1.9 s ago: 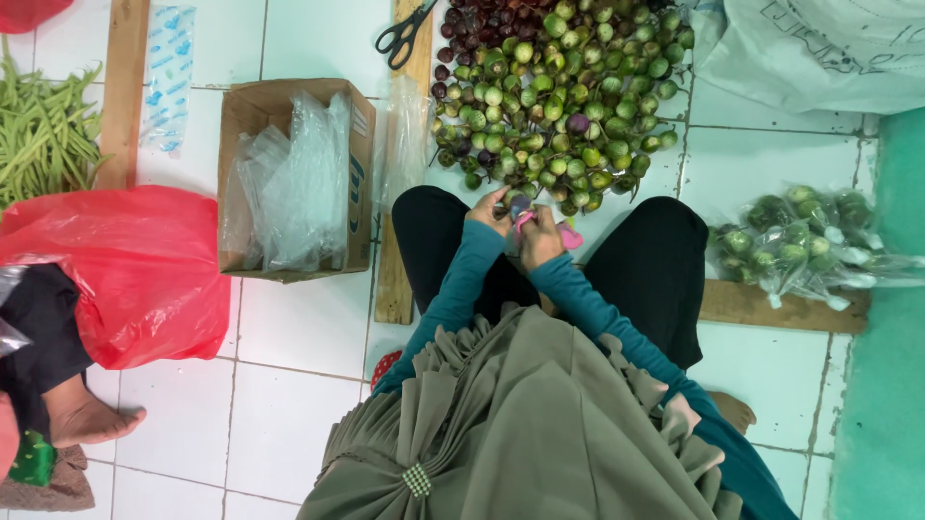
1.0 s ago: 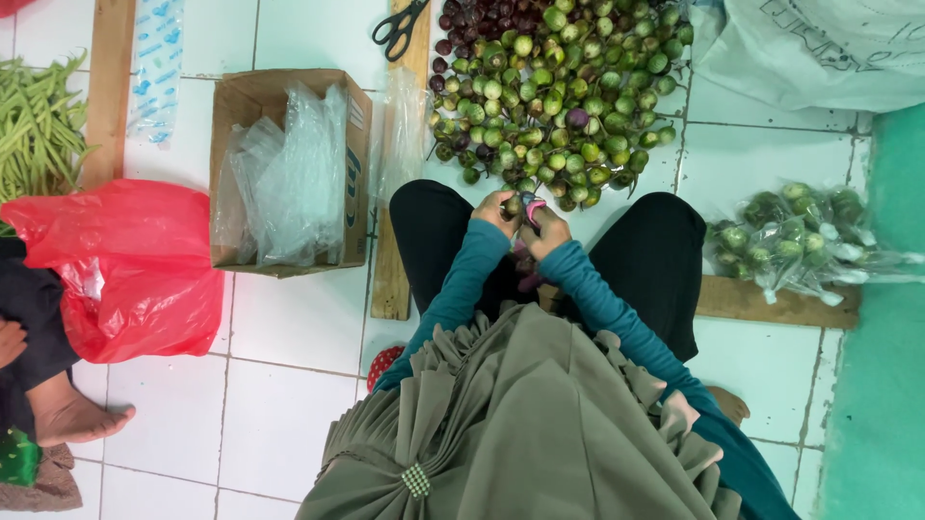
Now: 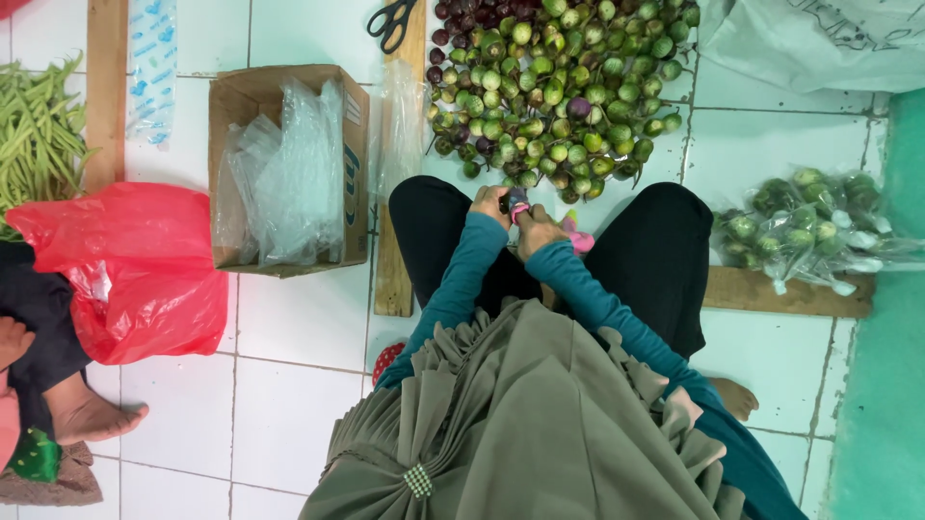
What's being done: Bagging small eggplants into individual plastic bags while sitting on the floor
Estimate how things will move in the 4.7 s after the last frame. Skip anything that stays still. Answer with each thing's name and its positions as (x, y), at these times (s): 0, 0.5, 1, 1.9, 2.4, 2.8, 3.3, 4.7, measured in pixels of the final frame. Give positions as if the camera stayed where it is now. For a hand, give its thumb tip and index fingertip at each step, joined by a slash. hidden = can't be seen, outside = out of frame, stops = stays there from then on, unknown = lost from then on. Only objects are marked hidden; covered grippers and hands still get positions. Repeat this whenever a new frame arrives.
small green eggplant: (506, 202) (506, 201) (515, 202) (525, 203) (504, 199) (512, 206) (506, 200) (528, 203)
left hand: (515, 202)/(506, 189) (516, 205)/(508, 189) (528, 209)/(516, 193) (525, 207)/(525, 185) (506, 200)/(498, 186) (514, 209)/(509, 189) (509, 203)/(507, 183) (403, 154)/(404, 152)
right hand: (525, 234)/(519, 222) (528, 236)/(521, 223) (532, 230)/(531, 220) (536, 214)/(541, 204) (540, 219)/(550, 212) (527, 214)/(539, 209) (527, 208)/(540, 204) (542, 211)/(557, 212)

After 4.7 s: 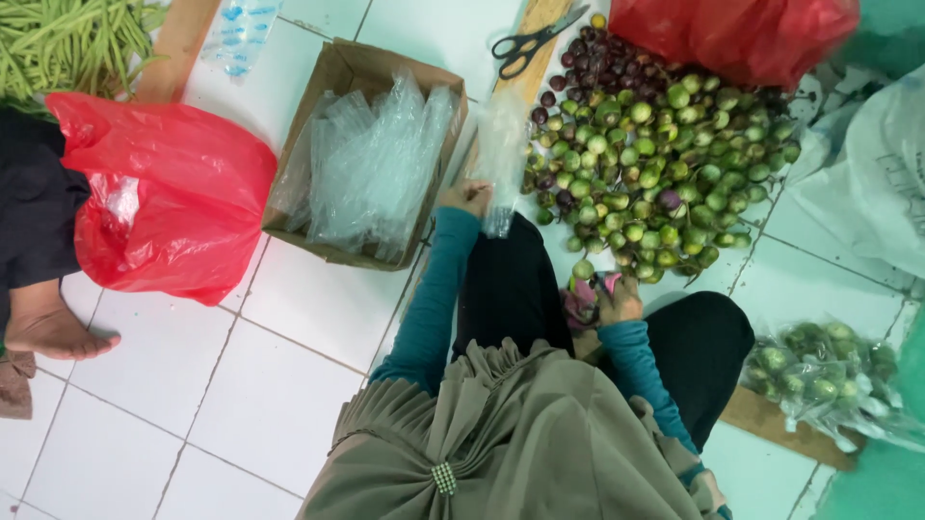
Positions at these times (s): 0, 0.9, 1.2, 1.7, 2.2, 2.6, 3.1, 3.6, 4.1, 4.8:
pink patterned cloth: (587, 298) (614, 350) (622, 357) (643, 365) (647, 355) (652, 357) (654, 354) (632, 325) (617, 288) (612, 285)
small green eggplant: (582, 270) (620, 306) (619, 320) (611, 358) (599, 340) (611, 333) hidden hidden hidden hidden
small clear plastic bag: (499, 195) (615, 302) (608, 316) (655, 306) (643, 343) (648, 337) (639, 346) (639, 322) (587, 282) (660, 245)
left hand: (487, 185)/(487, 182) (592, 293)/(596, 287) (603, 346)/(595, 328) (597, 315)/(590, 309) (587, 313)/(590, 300) (592, 309)/(593, 301) (604, 332)/(604, 321) (580, 296)/(585, 288) (492, 257)/(491, 247) (501, 268)/(503, 257)
right hand: (594, 282)/(607, 288) (625, 328)/(629, 339) (619, 337)/(625, 350) (614, 362)/(616, 360) (618, 348)/(622, 347) (620, 349)/(635, 355) (615, 344)/(630, 342) (627, 310)/(639, 316) (584, 260)/(585, 249) (575, 253)/(579, 236)

